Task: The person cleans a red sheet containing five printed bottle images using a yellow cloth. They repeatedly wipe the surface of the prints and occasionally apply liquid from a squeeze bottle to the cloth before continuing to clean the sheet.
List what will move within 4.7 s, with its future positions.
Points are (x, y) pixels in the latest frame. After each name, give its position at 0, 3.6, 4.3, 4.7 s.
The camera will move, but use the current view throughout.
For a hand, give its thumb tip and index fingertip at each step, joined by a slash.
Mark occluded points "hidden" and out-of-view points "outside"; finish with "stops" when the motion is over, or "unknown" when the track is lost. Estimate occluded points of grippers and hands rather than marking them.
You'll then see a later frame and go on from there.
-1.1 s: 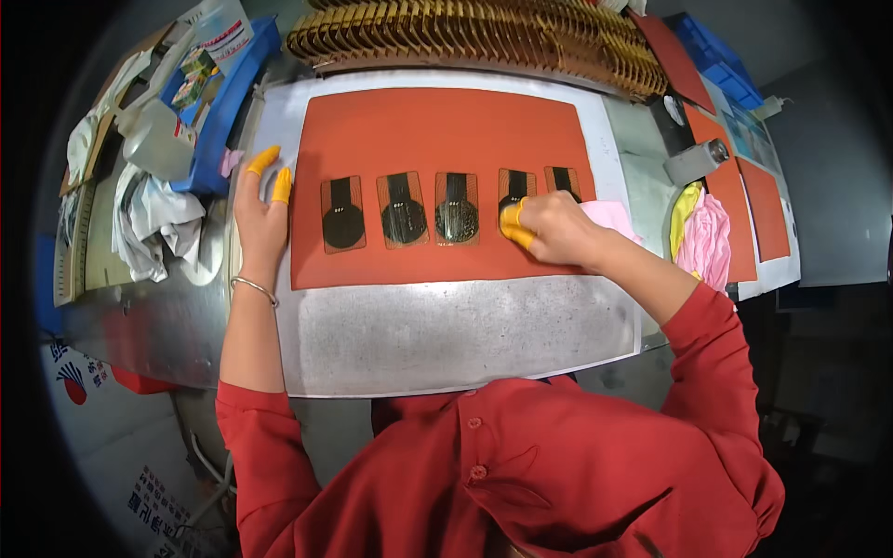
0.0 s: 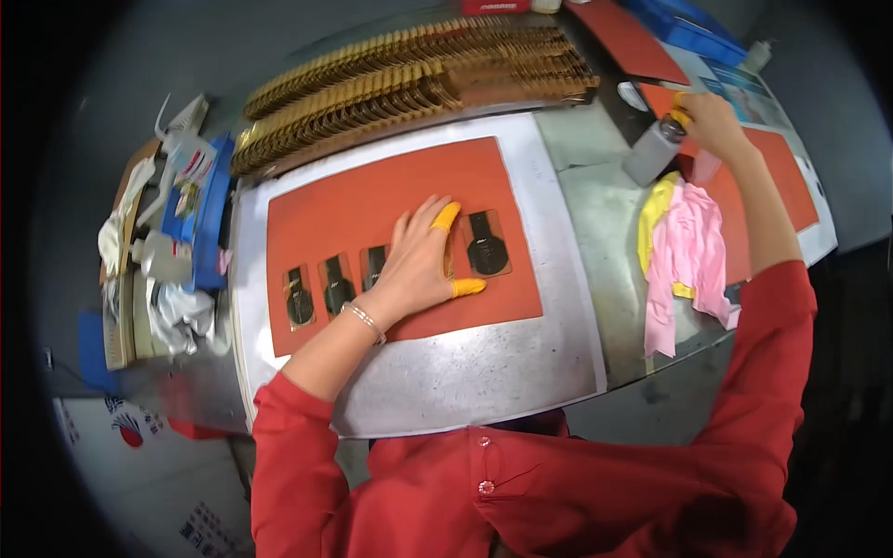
pink cloth wiping pad: (705, 156) (588, 262) (214, 218) (189, 216)
right hand: (679, 113)/(680, 109) (504, 273)/(508, 267) (181, 157)/(181, 175) (158, 173)/(151, 182)

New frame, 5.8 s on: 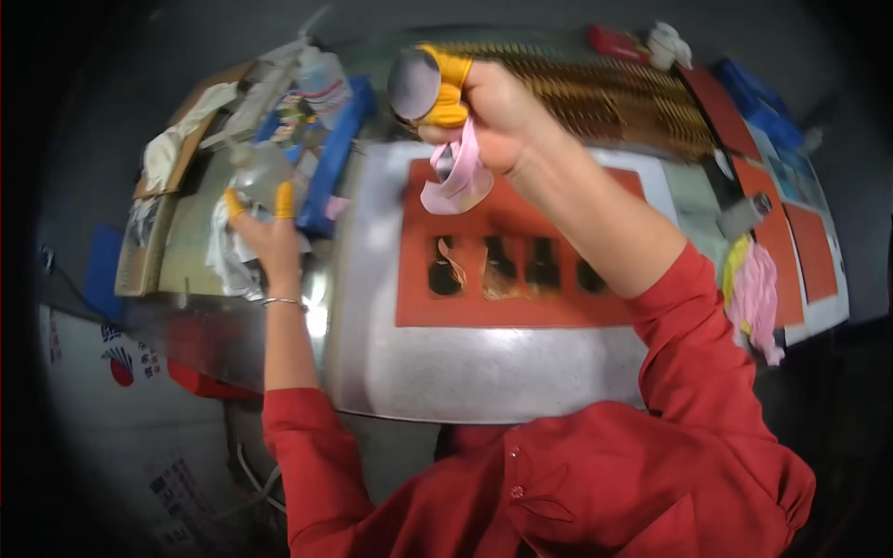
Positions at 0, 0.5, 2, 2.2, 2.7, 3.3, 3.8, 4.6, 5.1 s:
pink cloth wiping pad: (446, 153) (681, 316) (693, 311) (696, 315) (697, 316) hidden hidden (703, 299) (703, 289)
left hand: (286, 188)/(234, 190) (388, 224)/(362, 195) (386, 233)/(372, 213) stops
right hand: (426, 48)/(435, 76) (644, 281)/(647, 281) (626, 280)/(627, 277) (628, 283)/(630, 279) (629, 282)/(628, 278) (624, 253)/(624, 251) (627, 252)/(626, 248) (634, 269)/(633, 267) (623, 260)/(623, 258)

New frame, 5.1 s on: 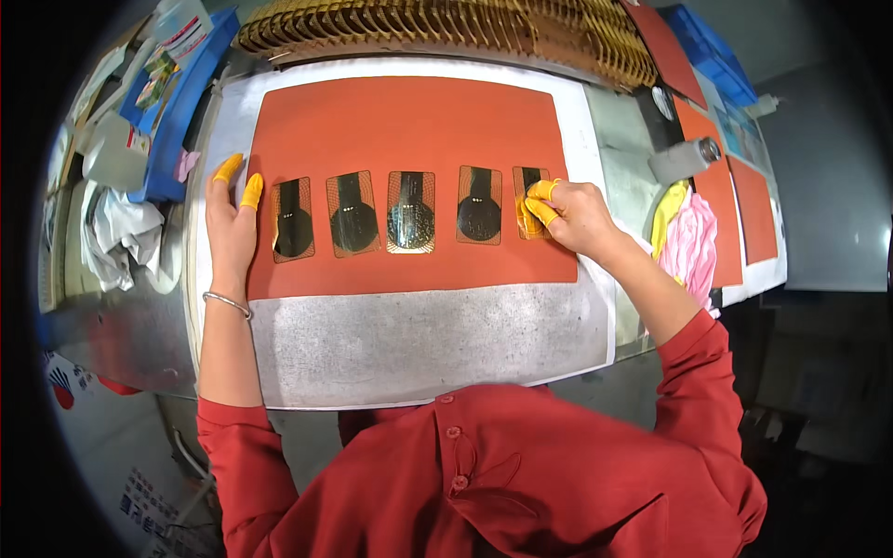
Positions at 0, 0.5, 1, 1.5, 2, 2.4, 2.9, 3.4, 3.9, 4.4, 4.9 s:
pink cloth wiping pad: (636, 243) (648, 321) (650, 322) (651, 322) (654, 320) (653, 318) (621, 230) (603, 217) (583, 203) (544, 214) (522, 179)
right hand: (535, 199)/(536, 196) (540, 178)/(538, 176) (537, 174)/(540, 173) (538, 176)/(538, 174) (543, 174)/(541, 173) (535, 175)/(536, 171) (538, 229)/(538, 227) (485, 169)/(486, 165) (486, 194)/(482, 188) (438, 216)/(437, 208) (406, 191)/(407, 186)

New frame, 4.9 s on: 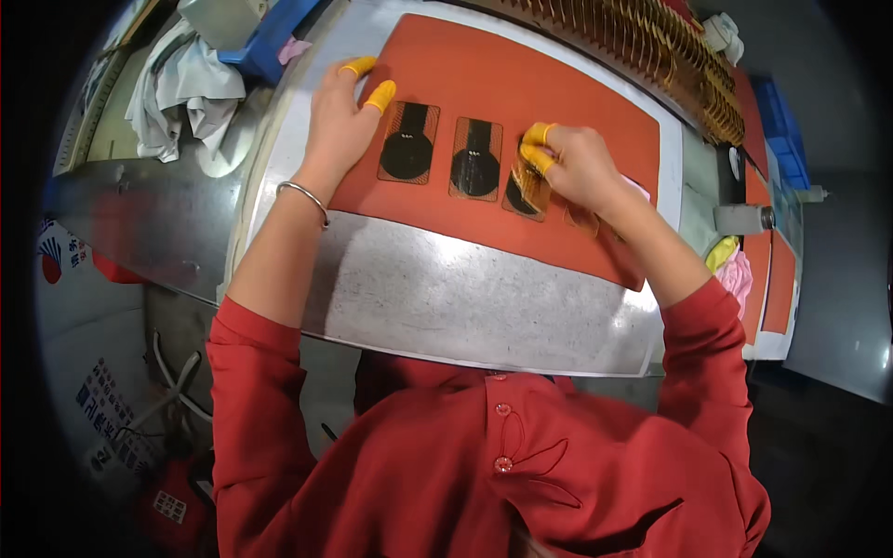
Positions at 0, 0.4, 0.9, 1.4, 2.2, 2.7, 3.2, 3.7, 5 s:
pink cloth wiping pad: (632, 188) (588, 174) (531, 154) (694, 288) (676, 275) (678, 273) (673, 276) (664, 278) (679, 274)
glass plate with black print: (580, 218) (580, 218) (580, 218) (580, 218) (580, 218) (580, 218) (579, 216) (585, 196) (585, 196)
left hand: (387, 85)/(374, 61) (391, 84)/(379, 65) (385, 80)/(383, 67) (571, 217)/(595, 139) (604, 246)/(633, 184) (608, 260)/(642, 198) (555, 236)/(593, 195) (547, 218)/(589, 150) (450, 203)/(483, 118)
right hand: (524, 158)/(524, 155) (477, 174)/(476, 166) (409, 172)/(412, 163) (725, 249)/(720, 271) (708, 238)/(701, 244) (707, 241)/(701, 246) (700, 236)/(693, 238) (696, 235)/(687, 227) (710, 246)/(701, 239)

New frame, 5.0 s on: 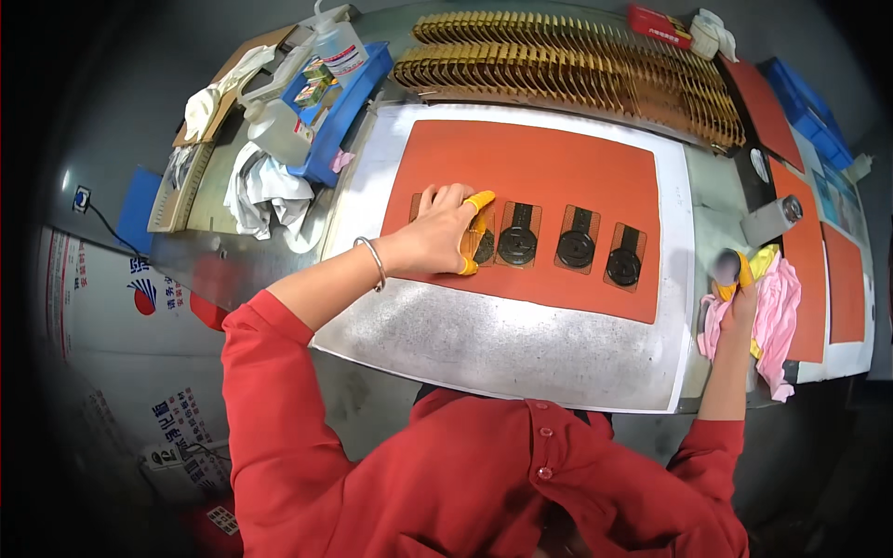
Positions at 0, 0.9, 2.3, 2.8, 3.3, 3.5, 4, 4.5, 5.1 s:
pink cloth wiping pad: (717, 300) (719, 302) (685, 407) (612, 318) (413, 159) (351, 124) (340, 102) (334, 103) (487, 165)
translucent squeeze bottle with beige cap: (279, 133) (279, 133) (279, 133) (279, 133) (279, 133) (279, 133) (289, 124) (288, 125) (279, 153)
glass plate with black print: (417, 208) (425, 229) hidden (395, 228) stops
glass plate with black print: (479, 236) (454, 238) stops
left hand: (467, 266)/(482, 195) (428, 260)/(432, 187) (712, 327)/(734, 289) (615, 241)/(590, 199) (389, 212)/(380, 190) (287, 172)/(258, 164) (313, 129)/(276, 128) (309, 128)/(279, 129) (414, 268)/(398, 206)
right hand: (744, 261)/(733, 257) (746, 262)/(737, 259) (722, 305)/(715, 298) (610, 218)/(600, 209) (378, 82)/(371, 88) (324, 68)/(315, 73) (317, 54)/(303, 53) (306, 54)/(294, 57) (450, 115)/(448, 126)

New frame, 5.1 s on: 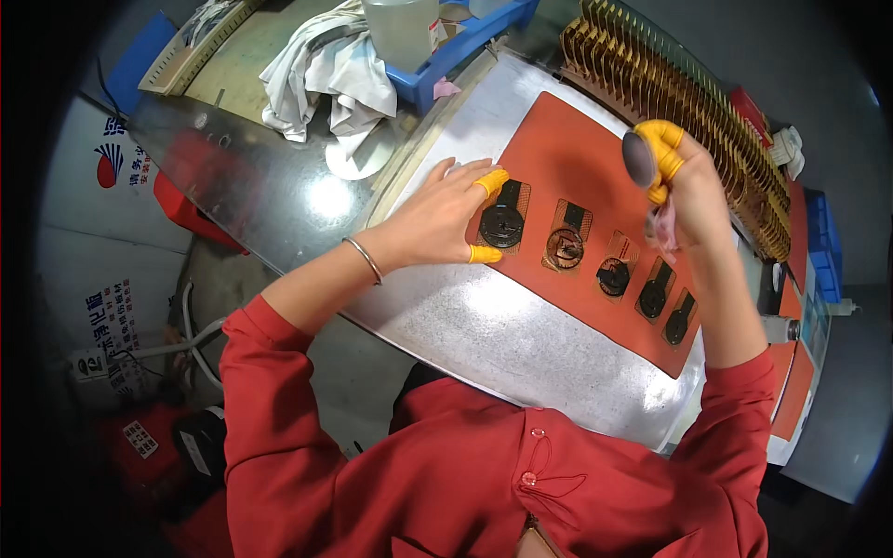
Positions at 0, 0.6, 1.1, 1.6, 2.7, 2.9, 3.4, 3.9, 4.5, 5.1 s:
pink cloth wiping pad: (656, 206) (625, 241) (615, 242) (611, 245) (613, 230) (622, 224) (626, 221) (628, 237) (639, 234) (635, 225)
left hand: (492, 252)/(505, 177) (483, 163)/(491, 120) (467, 145)/(477, 125) (463, 136)/(471, 118) (451, 121)/(459, 103) stops
right hand: (643, 134)/(638, 144) (525, 182)/(533, 177) (518, 185)/(522, 177) (511, 194)/(513, 189) (517, 220)/(515, 216) (524, 202)/(524, 195) (526, 194)/(524, 187) (532, 210)/(532, 205) (545, 211)/(546, 206) (538, 169)/(536, 164)

